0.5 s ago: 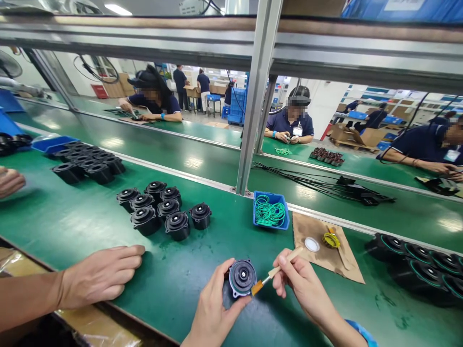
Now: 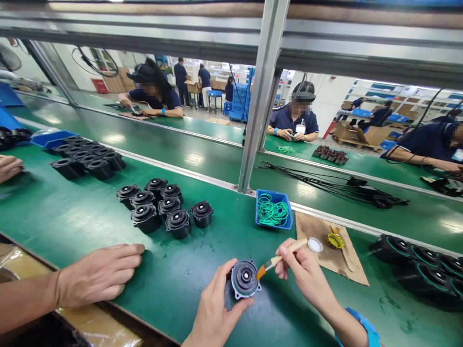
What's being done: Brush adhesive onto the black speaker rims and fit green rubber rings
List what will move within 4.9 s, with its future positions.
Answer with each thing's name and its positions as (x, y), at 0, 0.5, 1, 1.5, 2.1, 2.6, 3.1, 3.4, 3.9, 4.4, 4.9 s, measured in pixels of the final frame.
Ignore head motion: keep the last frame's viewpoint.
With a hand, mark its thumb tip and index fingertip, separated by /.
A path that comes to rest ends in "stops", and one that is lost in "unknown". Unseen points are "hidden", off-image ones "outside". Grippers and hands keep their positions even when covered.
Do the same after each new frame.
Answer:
wooden-handled brush: (282, 256) (293, 266) (289, 282) (278, 318) (283, 281) (275, 324) (317, 285) (321, 279) (272, 264) (344, 228) (407, 242)
black round speaker: (244, 280) (246, 292) (246, 295) (245, 294) (247, 295) (247, 294) (246, 288) (245, 287) (251, 291) (330, 245) (393, 261)
left hand: (246, 292)/(236, 264) (244, 297)/(239, 280) (235, 298)/(243, 288) (234, 303)/(243, 288) (236, 298)/(244, 282) (248, 305)/(245, 271) (244, 305)/(238, 270) (245, 305)/(237, 268) (244, 304)/(235, 263) (248, 297)/(230, 249) (246, 297)/(237, 255)
right hand: (280, 246)/(278, 257) (288, 253)/(291, 277) (278, 272)/(281, 296) (266, 322)/(265, 327) (274, 275)/(276, 290) (272, 329)/(266, 336) (316, 286)/(301, 287) (312, 276)/(303, 278) (248, 331)/(264, 289) (325, 259)/(335, 243) (396, 274)/(406, 264)

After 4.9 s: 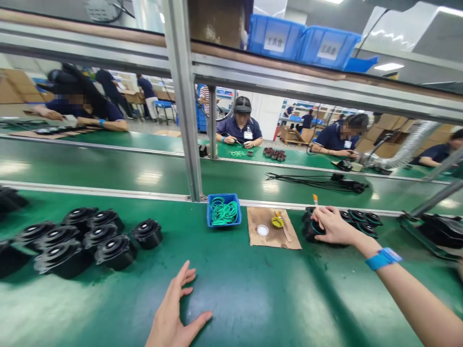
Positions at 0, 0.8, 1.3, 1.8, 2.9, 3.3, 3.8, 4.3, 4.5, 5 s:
wooden-handled brush: (317, 210) (233, 208) (227, 210) (228, 246) (216, 301) (230, 249) (229, 269) (225, 266) (224, 260) (226, 269)
black round speaker: (148, 233) (183, 274) (195, 294) (196, 294) (193, 294) (196, 294) stops
green rubber ring: hidden hidden hidden (199, 251) (192, 292) (195, 292) stops
left hand: (205, 302)/(189, 263) (183, 284)/(180, 248) (194, 309)/(182, 281) (196, 309)/(179, 283) (186, 312)/(194, 317) (199, 308)/(181, 275) (204, 311)/(191, 286) stops
right hand: (315, 235)/(319, 226) (228, 222)/(229, 224) (223, 220)/(226, 219) (212, 256)/(221, 267) (209, 317)/(204, 325) (234, 245)/(216, 242) (224, 257)/(226, 279) (217, 256)/(221, 277) (215, 251)/(219, 274) (216, 266)/(222, 295)

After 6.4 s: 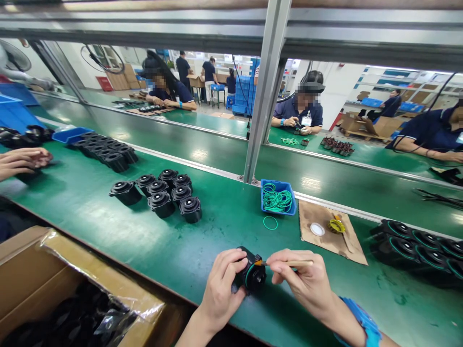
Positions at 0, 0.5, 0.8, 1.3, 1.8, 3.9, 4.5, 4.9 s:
wooden-handled brush: (284, 263) (278, 270) (282, 256) (271, 286) (300, 302) hidden (274, 228) (274, 274)
black round speaker: (250, 272) (250, 272) (249, 270) (249, 269) (247, 266) (381, 225) (381, 225) hidden
black round speaker: (190, 209) (190, 209) (190, 209) (190, 209) (190, 209) (187, 208) (234, 263) (243, 271)
green rubber ring: (254, 276) (253, 276) (252, 273) (254, 267) (250, 264) hidden hidden hidden
green rubber ring: (270, 223) (270, 223) (270, 223) (270, 223) (270, 223) (270, 223) (267, 224) (243, 270)
left hand: (239, 275)/(248, 263) (236, 276)/(247, 265) (239, 274)/(246, 263) (243, 274)/(247, 254) (254, 280)/(243, 250) (195, 214)/(191, 195) (228, 274)/(228, 237) (246, 285)/(237, 244)
right hand: (273, 261)/(272, 280) (268, 274)/(266, 282) (274, 249)/(271, 261) (263, 296)/(257, 297) (300, 312)/(281, 309) unknown

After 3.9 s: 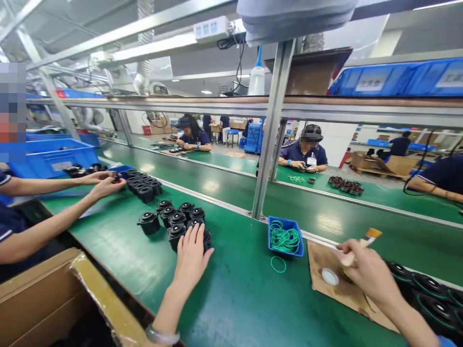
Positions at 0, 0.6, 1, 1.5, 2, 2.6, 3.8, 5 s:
wooden-handled brush: hidden (283, 270) (280, 319) (283, 317) (288, 343) (302, 287) (286, 290) (261, 313)
black round speaker: (201, 240) (242, 304) (249, 312) (250, 311) (252, 308) (251, 311) (249, 307) (242, 311)
green rubber ring: (278, 264) (275, 264) (249, 309) (251, 312) (252, 315) (251, 313) stops
left hand: (207, 247)/(206, 228) (233, 322)/(236, 275) (253, 338)/(244, 283) (258, 341)/(249, 301) (242, 327)/(245, 319) (261, 336)/(245, 297) (265, 337)/(245, 301) (257, 331)/(246, 303)

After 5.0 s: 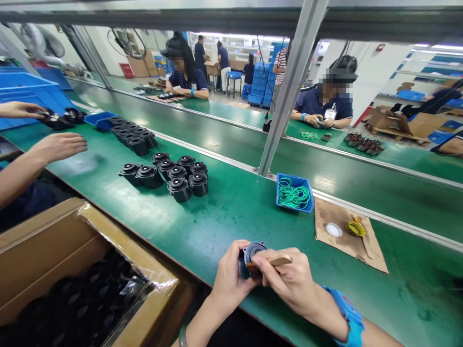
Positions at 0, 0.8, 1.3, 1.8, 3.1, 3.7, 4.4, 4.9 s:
wooden-handled brush: (271, 263) (293, 260) (286, 255) (286, 257) (339, 259) (308, 286) outside outside
black round speaker: (251, 260) (258, 266) (265, 273) (266, 275) (258, 276) (282, 294) (449, 260) outside
green rubber ring: (255, 257) (262, 265) (269, 273) (271, 276) (260, 274) (286, 295) hidden hidden
left hand: (261, 270)/(252, 250) (270, 276)/(255, 253) (269, 275)/(262, 259) (267, 276)/(263, 261) (270, 298)/(254, 257) (283, 316)/(266, 260) unknown
right hand: (257, 256)/(259, 284) (282, 256)/(278, 277) (276, 250)/(277, 273) (275, 252)/(277, 275) (328, 255)/(310, 250) outside/(298, 297) (434, 246)/(456, 247) (450, 261)/(456, 261)

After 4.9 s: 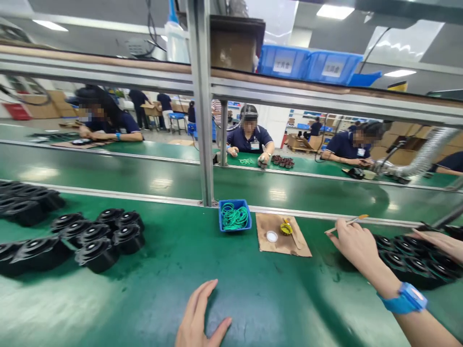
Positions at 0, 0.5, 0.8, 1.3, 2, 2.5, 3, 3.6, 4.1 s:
wooden-handled brush: (347, 223) (236, 210) (233, 213) (257, 240) (234, 296) (244, 294) (240, 284) (248, 295) (250, 297)
black round speaker: (128, 239) (128, 239) (128, 239) (123, 241) (214, 304) (214, 305) (215, 301) (218, 299) (217, 297)
green rubber ring: hidden hidden hidden (231, 238) (210, 302) (213, 303) (214, 299) (216, 298) (215, 296)
left hand: (219, 311)/(215, 283) (221, 311)/(217, 292) (228, 319)/(222, 295) (129, 246)/(126, 225) (224, 330)/(203, 283) (220, 329)/(206, 305) (218, 320)/(206, 307) (213, 315)/(211, 310) (210, 316)/(217, 318)
right hand: (331, 231)/(334, 229) (231, 217)/(233, 216) (233, 214)/(233, 220) (244, 245)/(249, 252) (232, 316)/(228, 323) (229, 310)/(222, 299) (223, 309)/(223, 287) (231, 311)/(229, 307) (235, 310)/(234, 312)

